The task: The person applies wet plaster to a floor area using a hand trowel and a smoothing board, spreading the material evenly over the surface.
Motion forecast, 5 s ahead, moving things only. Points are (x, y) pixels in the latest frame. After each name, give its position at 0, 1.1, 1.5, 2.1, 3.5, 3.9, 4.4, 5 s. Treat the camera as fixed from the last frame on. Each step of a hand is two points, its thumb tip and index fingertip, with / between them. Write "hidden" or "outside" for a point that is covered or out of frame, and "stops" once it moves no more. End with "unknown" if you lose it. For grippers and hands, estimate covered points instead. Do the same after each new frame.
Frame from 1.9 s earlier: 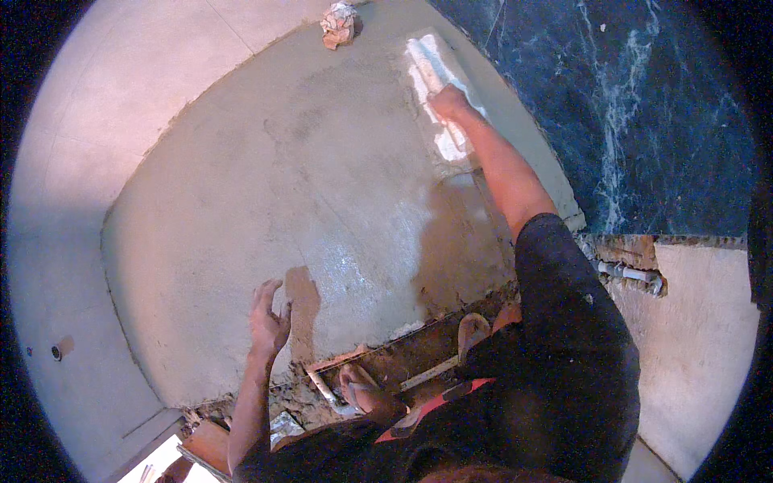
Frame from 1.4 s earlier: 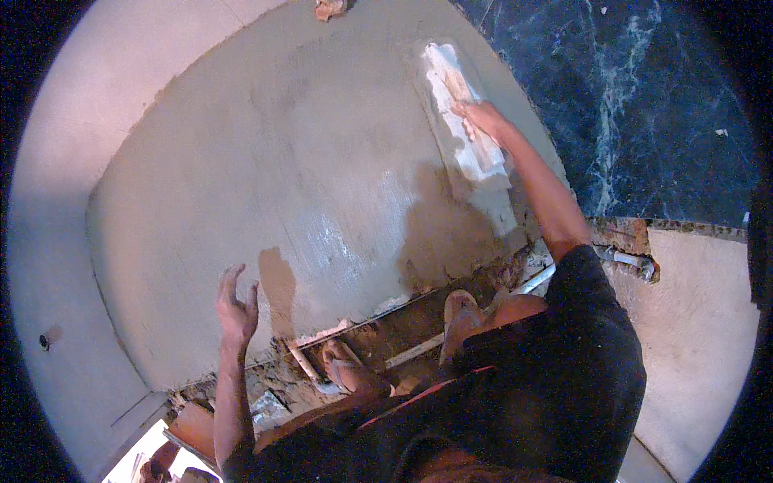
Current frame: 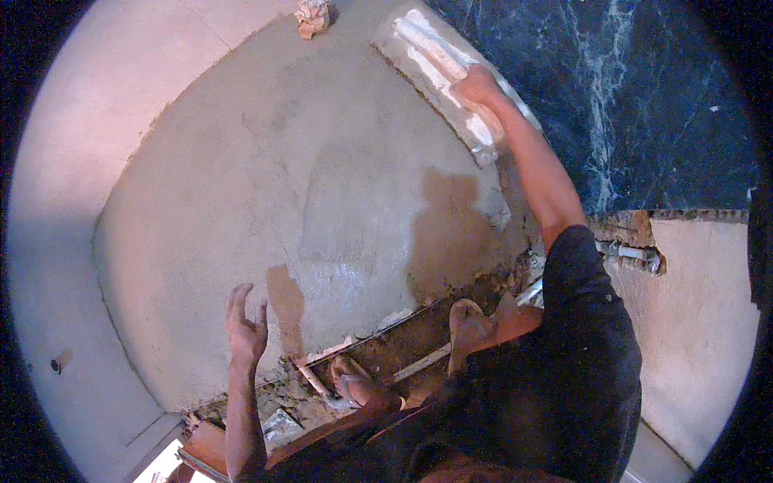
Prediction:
white rectangular smoothing board with long handle: (457, 85) (413, 112) (375, 66) (395, 71) (468, 134) (426, 116) (427, 61) (448, 72)
left hand: (263, 306)/(250, 286) (228, 318)/(217, 306) (213, 359)/(198, 351) (213, 365)/(202, 357) (230, 366)/(219, 359) (233, 354)/(220, 345) (233, 342)/(219, 330) (242, 340)/(226, 326)
right hand: (453, 87)/(466, 77) (398, 106)/(399, 111) (365, 53)/(363, 56) (386, 70)/(396, 71) (473, 134)/(489, 133) (429, 128)/(444, 119) (421, 54)/(434, 52) (451, 68)/(462, 65)

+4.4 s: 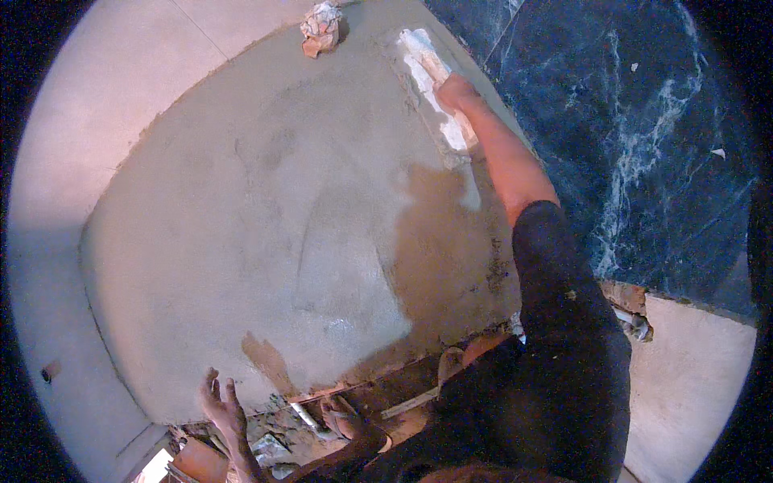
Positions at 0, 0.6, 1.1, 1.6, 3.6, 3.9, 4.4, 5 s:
white rectangular smoothing board with long handle: (440, 94) (461, 108) (501, 154) (461, 92) (320, 155) (307, 148) (389, 104) (430, 81)
left hand: (227, 384)/(212, 371) (235, 382)/(219, 367) (240, 396)/(223, 385) (230, 406)/(214, 396) (228, 412)/(207, 398) (231, 407)/(211, 395) (235, 407)/(215, 395) (244, 419)/(224, 410)
right hand: (435, 86)/(448, 84) (465, 105)/(477, 102) (509, 155)/(525, 152) (460, 89)/(474, 91) (315, 160)/(326, 141) (296, 152)/(313, 137) (387, 102)/(402, 88) (428, 72)/(441, 71)

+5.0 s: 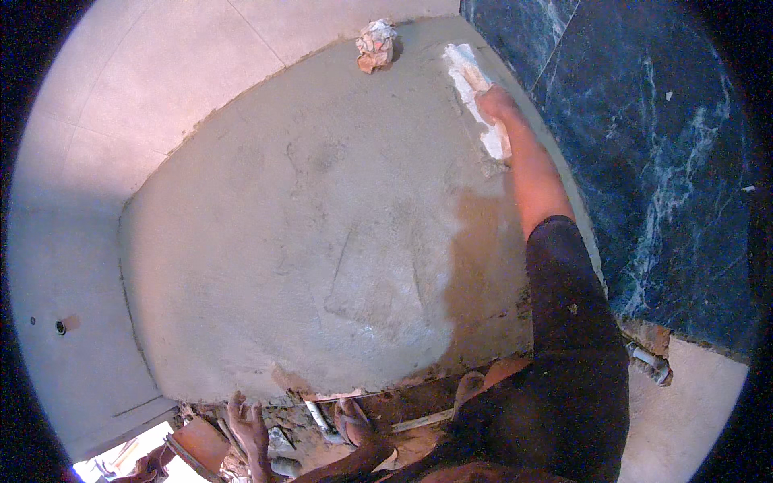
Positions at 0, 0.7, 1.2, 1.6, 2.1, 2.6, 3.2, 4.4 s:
white rectangular smoothing board with long handle: (479, 103) (493, 181) (402, 178) (342, 182) (369, 192) (474, 197) (405, 308) (493, 310)
left hand: (256, 406)/(239, 394) (258, 387)/(242, 373) (255, 378)/(238, 362) (247, 381)/(230, 367) (254, 382)/(234, 367) (267, 407)/(247, 392) (280, 396)/(257, 374) (310, 381)/(300, 353)
right hand: (478, 94)/(490, 94) (487, 180)/(508, 172) (386, 179)/(412, 167) (327, 184)/(349, 171) (365, 197)/(384, 173) (463, 198)/(481, 185) (395, 328)/(414, 300) (471, 313)/(498, 311)

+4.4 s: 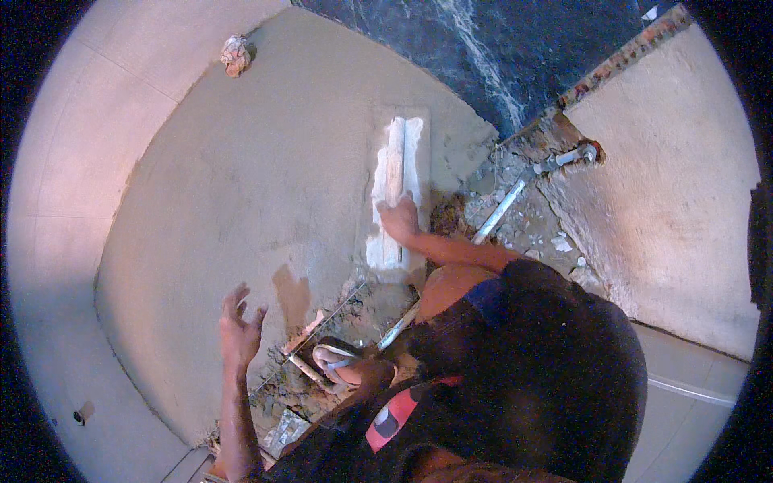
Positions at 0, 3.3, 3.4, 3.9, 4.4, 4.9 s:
white rectangular smoothing board with long handle: (399, 196) (380, 201) (372, 210) (292, 233) (290, 248) (288, 253)
small metal hand trowel: hidden hidden hidden (453, 248) (470, 238) (484, 214)
left hand: (262, 309)/(244, 286) (380, 190)/(364, 178) (372, 202)/(357, 186) (290, 223)/(271, 210) (289, 243)/(269, 226) (287, 253)/(264, 242)

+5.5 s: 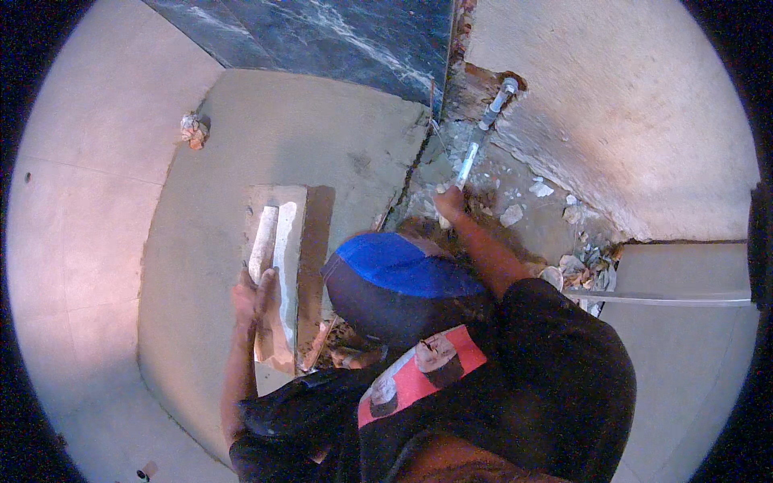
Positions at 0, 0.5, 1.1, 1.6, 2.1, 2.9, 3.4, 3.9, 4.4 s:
small metal hand trowel: (442, 175) (463, 186) (396, 166) (434, 140) (416, 135) (416, 134) (394, 148) (387, 140) (398, 113)
right hand: (431, 192)/(446, 192) (447, 214)/(453, 210) (400, 200)/(412, 189) (428, 177)/(436, 168) (416, 162)/(422, 150) (414, 166)/(420, 164) (411, 176)/(417, 163) (410, 157)/(418, 147) (409, 130)/(417, 128)

